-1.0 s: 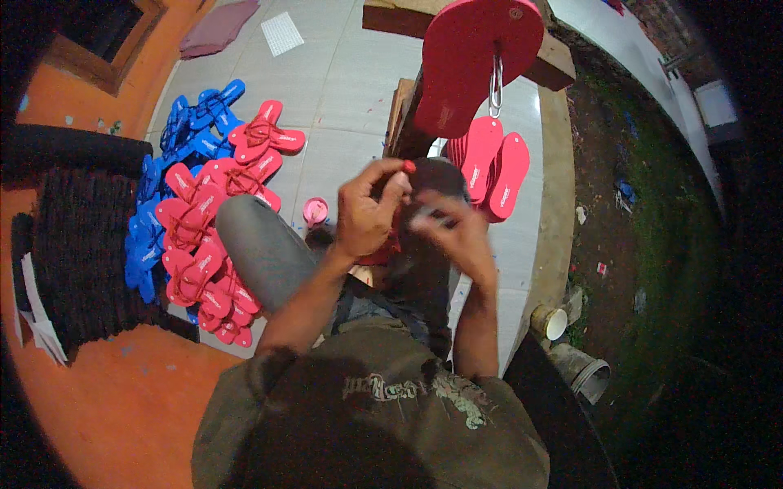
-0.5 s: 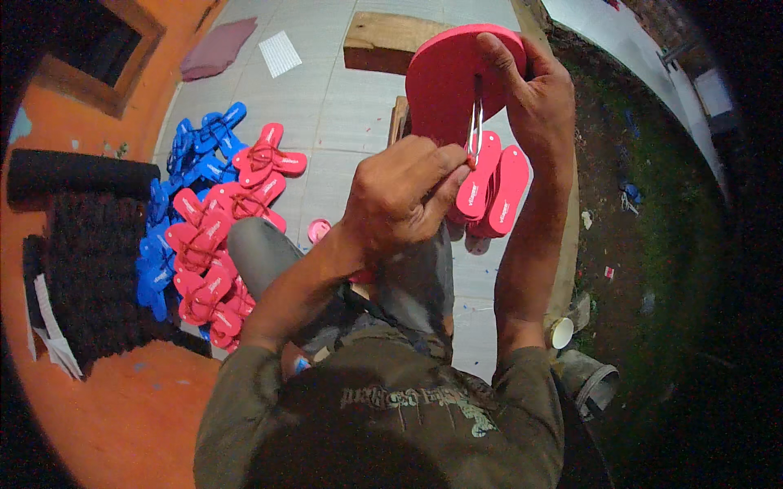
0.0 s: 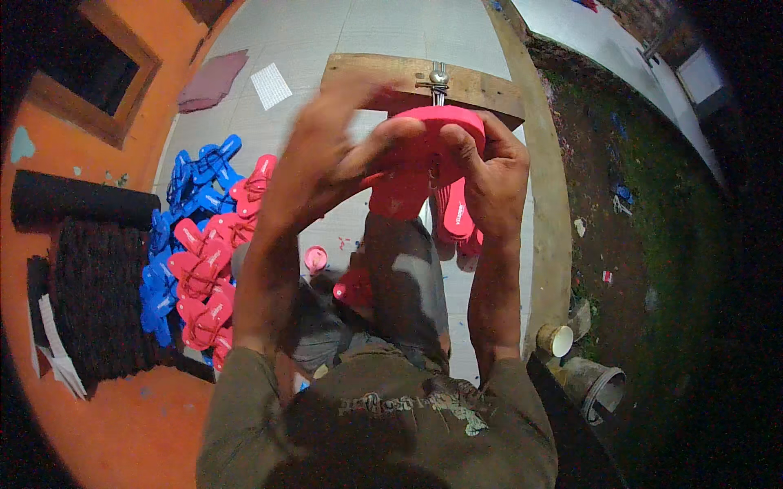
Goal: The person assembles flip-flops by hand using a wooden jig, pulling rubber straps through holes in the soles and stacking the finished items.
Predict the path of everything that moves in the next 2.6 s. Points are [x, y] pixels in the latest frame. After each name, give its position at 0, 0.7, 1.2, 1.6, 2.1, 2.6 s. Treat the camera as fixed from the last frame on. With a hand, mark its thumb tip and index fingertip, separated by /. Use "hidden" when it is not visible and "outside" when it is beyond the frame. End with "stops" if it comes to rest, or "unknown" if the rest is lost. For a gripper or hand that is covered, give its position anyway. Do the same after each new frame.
pink flip-flop sole: [416, 159] [410, 249] [373, 224] [420, 261] [431, 259] [451, 256]
red rubber strap: [427, 244] [409, 307] [399, 301] hidden hidden hidden
left hand: [406, 129]/[402, 109] [393, 312]/[380, 288] [310, 220]/[344, 202] [406, 249]/[411, 228] [409, 226]/[419, 208] [415, 199]/[404, 162]
right hand: [448, 129]/[448, 123] [430, 274]/[434, 250] [446, 256]/[454, 233] [439, 254]/[440, 224] [464, 235]/[455, 208] [455, 201]/[464, 186]

